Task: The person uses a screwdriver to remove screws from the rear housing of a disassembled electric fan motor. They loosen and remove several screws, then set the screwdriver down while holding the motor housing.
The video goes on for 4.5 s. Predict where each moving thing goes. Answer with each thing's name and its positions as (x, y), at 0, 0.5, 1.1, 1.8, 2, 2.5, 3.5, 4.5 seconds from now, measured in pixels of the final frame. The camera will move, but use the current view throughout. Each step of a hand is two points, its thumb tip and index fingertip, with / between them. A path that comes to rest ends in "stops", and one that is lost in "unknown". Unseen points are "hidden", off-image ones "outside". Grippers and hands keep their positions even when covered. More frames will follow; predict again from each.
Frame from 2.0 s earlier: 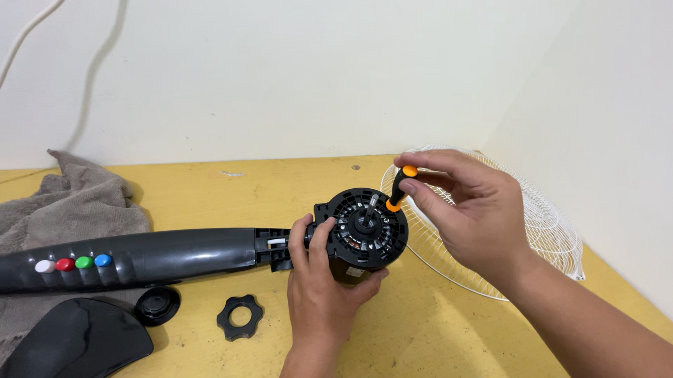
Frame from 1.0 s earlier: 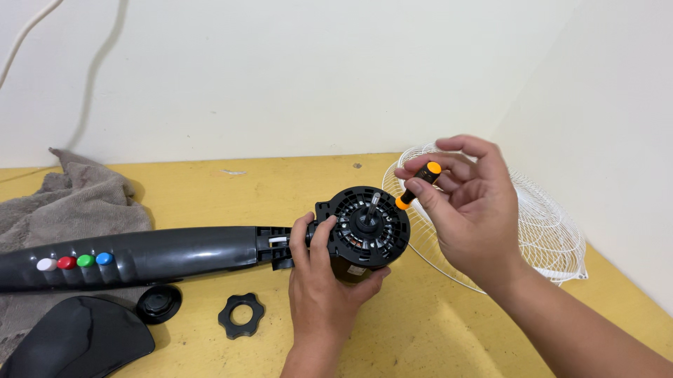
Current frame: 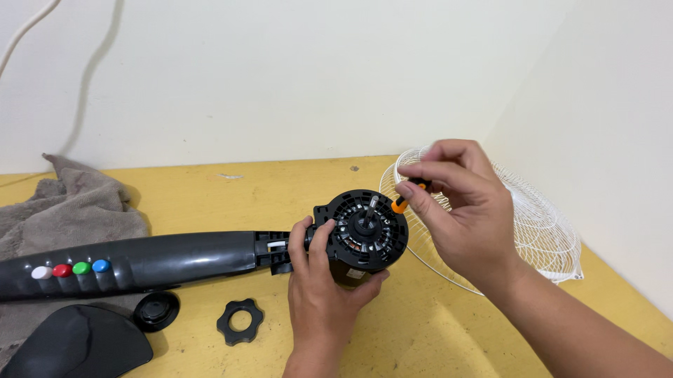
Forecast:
orange and black screwdriver: (407, 197) (400, 195) (408, 192) (411, 189) (411, 190) (415, 193) (414, 184) hidden
right hand: (406, 187)/(401, 165) (403, 184)/(400, 161) (412, 192)/(414, 163) (411, 193)/(415, 164) (423, 188)/(421, 161) (408, 191)/(407, 168) (414, 184)/(408, 155) (383, 227)/(399, 221)

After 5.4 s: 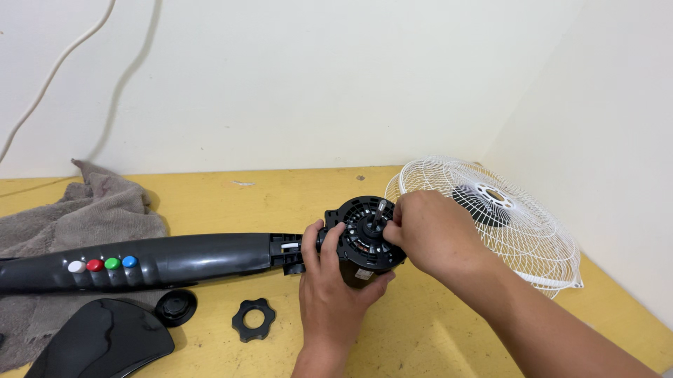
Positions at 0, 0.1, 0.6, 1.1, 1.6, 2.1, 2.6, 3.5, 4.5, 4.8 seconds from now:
orange and black screwdriver: hidden hidden hidden (405, 214) (451, 203) (437, 217) (435, 224) (440, 227) (423, 234) (423, 240)
left hand: (391, 275)/(338, 227) (391, 275)/(339, 227) (391, 275)/(339, 227) (392, 275)/(340, 226) (391, 269)/(353, 227) (389, 277)/(388, 223) (390, 278)/(394, 219) (398, 278)/(407, 217) (392, 280)/(402, 220) (390, 282)/(402, 220)
right hand: (390, 232)/(404, 235) (389, 234)/(403, 232) (391, 229)/(405, 232) (393, 232)/(400, 225) (472, 183)/(468, 183) (452, 204)/(452, 200) (442, 214)/(448, 213) (450, 217)/(453, 215) (397, 234)/(391, 221) (400, 229)/(391, 224)

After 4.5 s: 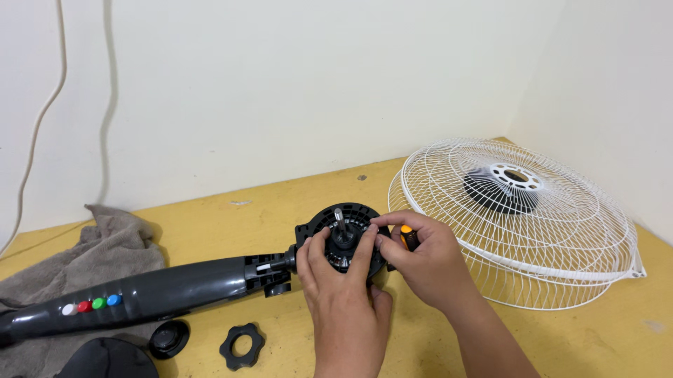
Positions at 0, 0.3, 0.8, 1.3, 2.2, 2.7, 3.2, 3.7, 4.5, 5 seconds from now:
orange and black screwdriver: (409, 238) (411, 244) (447, 261) (409, 298) (448, 265) (376, 209) (363, 214) (354, 212) (355, 214) (350, 206)
small silver screw: (379, 230) hidden hidden hidden (400, 317) stops
left hand: (373, 294)/(374, 228) (371, 296)/(374, 228) (372, 292)/(351, 231) (374, 288)/(349, 233) (375, 282)/(342, 243) (374, 274)/(339, 240) (373, 274)/(341, 242) (372, 274)/(340, 242) (367, 276)/(336, 241) (347, 280)/(325, 230)
right hand: (378, 242)/(372, 228) (383, 235)/(375, 231) (416, 243)/(413, 246) (401, 326)/(404, 314) (444, 244)/(433, 234) (384, 203)/(388, 168) (368, 210)/(369, 172) (343, 214)/(357, 187) (341, 224)/(358, 189) (340, 229)/(353, 174)

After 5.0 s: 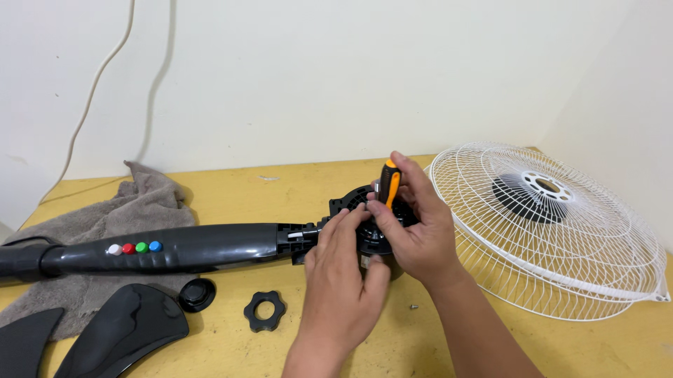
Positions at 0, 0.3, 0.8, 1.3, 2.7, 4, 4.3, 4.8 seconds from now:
orange and black screwdriver: (388, 187) (388, 190) (386, 187) (388, 190) (392, 194) (396, 191) (387, 200) (393, 200)
left hand: (377, 256)/(361, 206) (375, 185)/(362, 150) (393, 179)/(391, 148) (389, 182)/(392, 153) (407, 177)/(381, 164) (411, 176)/(385, 171) (404, 166)/(362, 184) (417, 171)/(371, 196)
right hand: (374, 209)/(395, 157) (373, 211)/(395, 153) (365, 230)/(400, 152) (362, 249)/(389, 178) (361, 252)/(393, 183) stops

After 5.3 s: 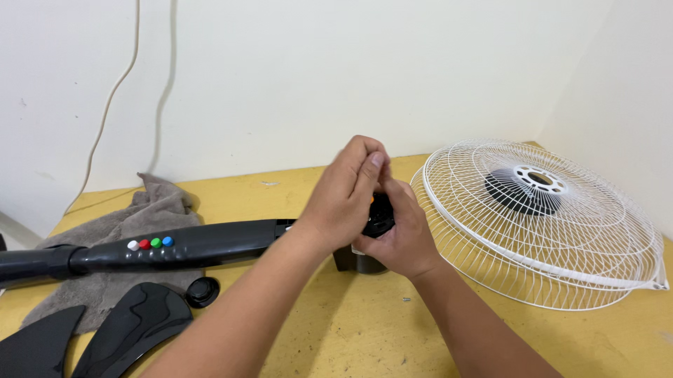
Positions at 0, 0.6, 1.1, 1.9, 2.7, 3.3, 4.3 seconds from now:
orange and black screwdriver: (371, 200) (369, 183) (368, 185) (360, 183) (362, 184) (356, 184) (362, 181)
left hand: (375, 158)/(383, 167) (388, 174)/(381, 160) (372, 176)/(376, 152) (359, 172)/(363, 157) (373, 176)/(368, 158) (347, 172)/(358, 153) (363, 171)/(366, 148)

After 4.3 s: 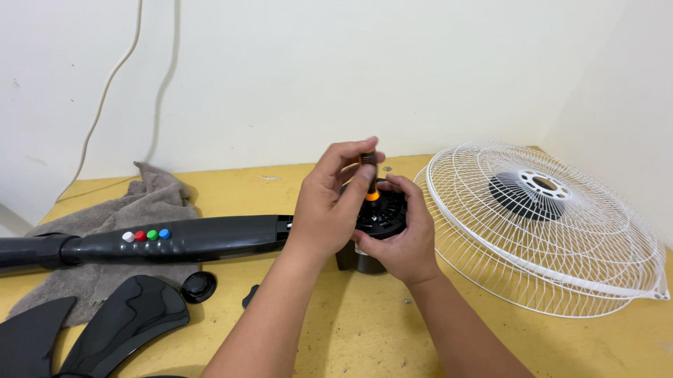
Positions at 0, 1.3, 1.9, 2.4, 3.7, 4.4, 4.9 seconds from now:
orange and black screwdriver: (370, 181) (371, 181) (369, 176) (364, 174) (445, 244) stops
left hand: (371, 170)/(375, 147) (375, 173)/(380, 149) (361, 171)/(376, 150) (375, 165)/(369, 139) (367, 222)/(369, 208) (369, 219)/(367, 217) (371, 221)/(364, 220)

